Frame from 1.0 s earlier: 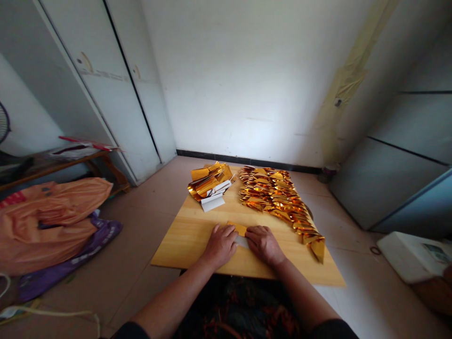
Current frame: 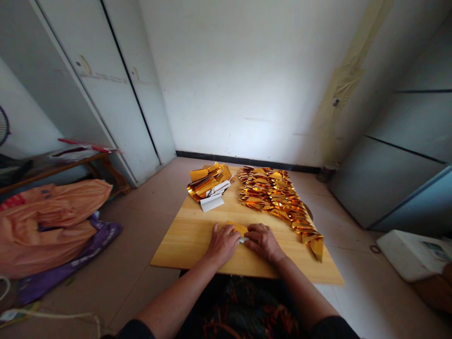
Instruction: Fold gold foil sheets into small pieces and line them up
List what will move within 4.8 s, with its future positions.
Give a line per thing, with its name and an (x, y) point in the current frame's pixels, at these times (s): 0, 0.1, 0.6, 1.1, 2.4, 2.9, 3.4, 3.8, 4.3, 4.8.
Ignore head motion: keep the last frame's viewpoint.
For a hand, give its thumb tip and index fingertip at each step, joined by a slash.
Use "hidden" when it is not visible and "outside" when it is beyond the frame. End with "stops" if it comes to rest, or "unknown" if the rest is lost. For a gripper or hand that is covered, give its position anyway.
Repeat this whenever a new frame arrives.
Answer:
right hand: (246, 242)/(243, 236) (247, 244)/(243, 236) (247, 237)/(245, 238) (246, 236)/(248, 236) (247, 235)/(248, 235) (249, 238)/(245, 239) (248, 235)/(247, 237) (248, 238)/(247, 239) (248, 233)/(247, 236) (248, 234)/(247, 236)

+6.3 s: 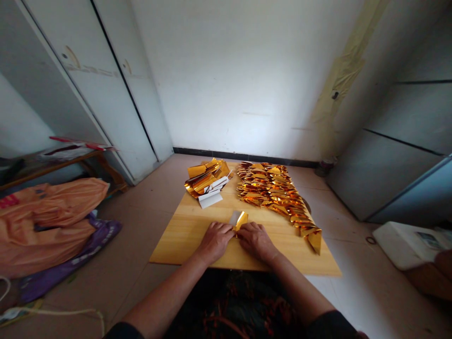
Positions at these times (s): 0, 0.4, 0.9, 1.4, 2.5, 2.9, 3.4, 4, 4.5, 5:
left hand: (232, 236)/(237, 235) (235, 236)/(236, 237) (235, 233)/(235, 237) (231, 237)/(236, 237) (229, 240)/(237, 234) (230, 242)/(237, 236) (235, 235)/(236, 238) (228, 227)/(229, 231) (232, 231)/(230, 232) (235, 230)/(231, 231)
right hand: (241, 240)/(238, 237) (240, 237)/(238, 236) (241, 235)/(239, 235) (240, 229)/(241, 232) (240, 227)/(241, 229) (243, 227)/(242, 229) (246, 226)/(242, 227) (239, 233)/(238, 235) (241, 230)/(243, 232) (240, 228)/(242, 231)

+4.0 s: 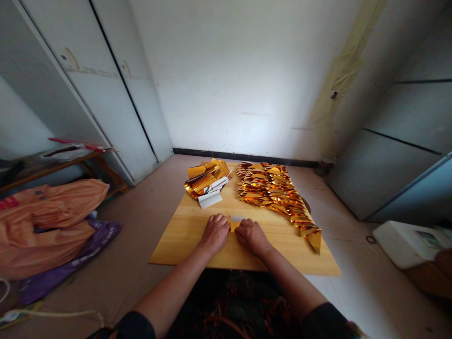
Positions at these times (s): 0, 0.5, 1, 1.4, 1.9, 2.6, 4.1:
left hand: (228, 227)/(229, 231) (231, 231)/(229, 232) (235, 230)/(231, 231) (228, 230)/(230, 233) (228, 233)/(232, 232) (232, 237)/(235, 234) (227, 230)/(230, 231)
right hand: (239, 233)/(238, 235) (241, 230)/(243, 232) (240, 228)/(242, 231) (241, 231)/(242, 231) (244, 225)/(244, 228) (242, 225)/(244, 225) (241, 230)/(239, 233)

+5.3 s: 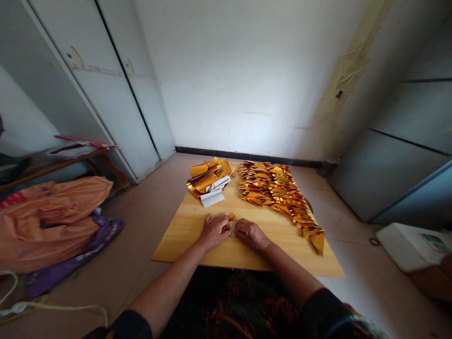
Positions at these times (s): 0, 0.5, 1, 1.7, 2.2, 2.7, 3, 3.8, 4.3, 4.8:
small gold foil sheet: (233, 225) (237, 224) (238, 221) (239, 223) (241, 222) (239, 212) (237, 209) (232, 215) stops
left hand: (229, 232)/(230, 230) (233, 228)/(235, 226) (234, 226)/(237, 224) (236, 226)/(237, 226) (234, 226)/(236, 226) (235, 214)/(236, 212) (232, 212)/(236, 211) (224, 217)/(234, 211) (227, 217)/(236, 209) (229, 214)/(236, 210)
right hand: (236, 232)/(235, 236) (239, 230)/(237, 230) (241, 222)/(241, 224) (245, 223)/(243, 223) (249, 224)/(244, 220) (246, 214)/(241, 217) (241, 212)/(237, 212) (237, 219)/(235, 223) (244, 213)/(238, 215) (233, 221)/(230, 224)

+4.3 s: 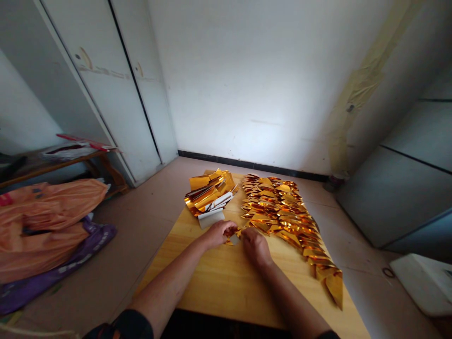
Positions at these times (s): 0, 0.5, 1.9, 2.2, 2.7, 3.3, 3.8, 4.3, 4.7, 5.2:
left hand: (226, 239)/(237, 230) (229, 236)/(237, 231) (226, 237)/(233, 238) (229, 239)/(232, 238) (229, 244)/(232, 238) (229, 241)/(231, 240) (230, 239)/(231, 238) (228, 237)/(232, 238) (226, 236)/(231, 237) (225, 229)/(229, 228)
right hand: (246, 237)/(239, 238) (233, 246)/(229, 249) (241, 241)/(241, 247) (239, 242)/(240, 244) (241, 241)/(240, 243) (238, 243)/(241, 242) (236, 244)/(242, 242) (238, 242)/(241, 243) (242, 237)/(240, 241) (246, 232)/(244, 235)

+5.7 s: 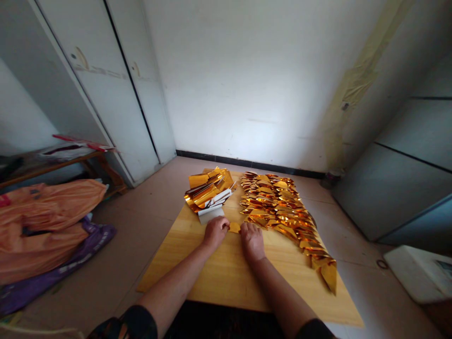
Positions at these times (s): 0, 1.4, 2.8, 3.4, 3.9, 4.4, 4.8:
right hand: (244, 230)/(242, 231) (246, 232)/(241, 233) (245, 230)/(244, 232) (239, 230)/(244, 229) (234, 231)/(244, 228) (248, 234)/(245, 233) (249, 230)/(246, 231)

